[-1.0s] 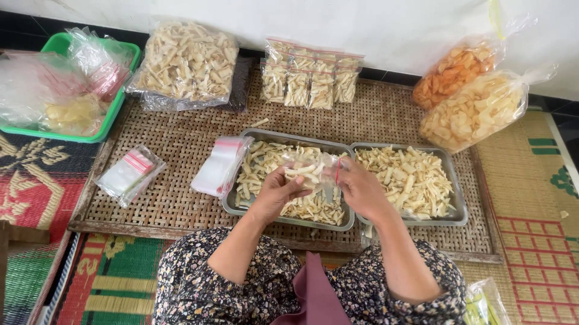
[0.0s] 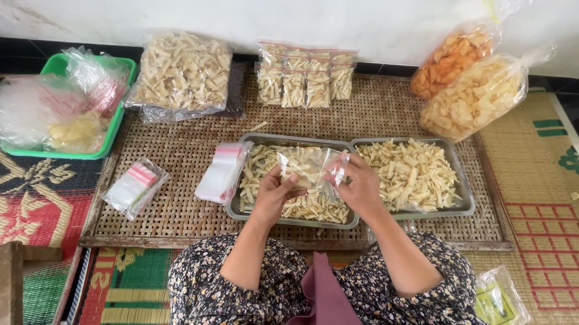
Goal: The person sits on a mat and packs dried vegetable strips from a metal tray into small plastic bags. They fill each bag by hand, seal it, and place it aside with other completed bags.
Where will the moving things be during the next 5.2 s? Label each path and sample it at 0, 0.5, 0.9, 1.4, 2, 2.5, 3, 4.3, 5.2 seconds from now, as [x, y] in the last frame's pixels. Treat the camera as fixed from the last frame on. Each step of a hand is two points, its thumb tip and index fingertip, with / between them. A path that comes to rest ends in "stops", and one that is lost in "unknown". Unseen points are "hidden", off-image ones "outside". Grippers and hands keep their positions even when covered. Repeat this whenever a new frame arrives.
clear zip bag with red seal, partly filled: [309, 167] [310, 166] [314, 168] [316, 173] [296, 157] [294, 156] [296, 158] [297, 160] [304, 164]
pale dried vegetable strip: hidden hidden hidden hidden hidden hidden hidden [336, 148] [315, 161]
left hand: [296, 177]/[296, 167] [297, 180]/[296, 166] [302, 183]/[303, 169] [307, 187]/[307, 174] [275, 167]/[278, 162] [273, 168]/[275, 165] [274, 169]/[277, 163] [273, 167]/[278, 167] [292, 173]/[293, 165]
right hand: [325, 174]/[327, 169] [324, 173]/[329, 166] [325, 175]/[330, 166] [320, 183]/[323, 176] [328, 167]/[331, 161] [316, 207]/[303, 197] [319, 207]/[318, 201] [346, 156]/[346, 149] [327, 167]/[327, 159]

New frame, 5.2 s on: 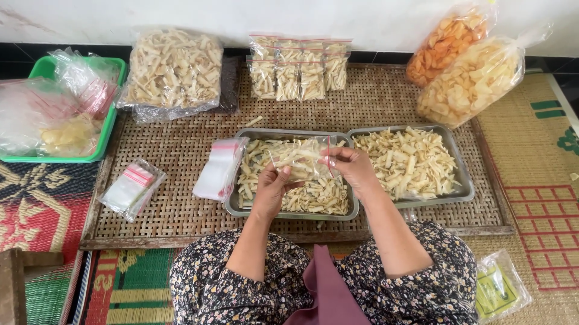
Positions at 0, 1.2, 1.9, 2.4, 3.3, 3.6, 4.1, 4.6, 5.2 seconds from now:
clear zip bag with red seal, partly filled: [299, 158] [303, 165] [288, 150] [290, 149] [301, 159] [301, 159] [299, 156] [295, 155] [300, 160]
pale dried vegetable strip: hidden hidden hidden hidden hidden hidden hidden [338, 146] [320, 156]
left hand: [288, 168]/[289, 159] [295, 171]/[297, 158] [268, 164]/[271, 159] [266, 164]/[269, 159] [276, 164]/[282, 165] [278, 166]/[284, 165] [273, 166]/[278, 162] [272, 164]/[279, 160] [285, 167]/[289, 164]
right hand: [323, 159]/[323, 152] [312, 171]/[311, 161] [328, 176]/[325, 168] [320, 191]/[318, 193] [327, 151]/[330, 149] [334, 142]/[328, 142] [311, 208]/[315, 198] [337, 153]/[340, 148] [329, 161]/[324, 156]

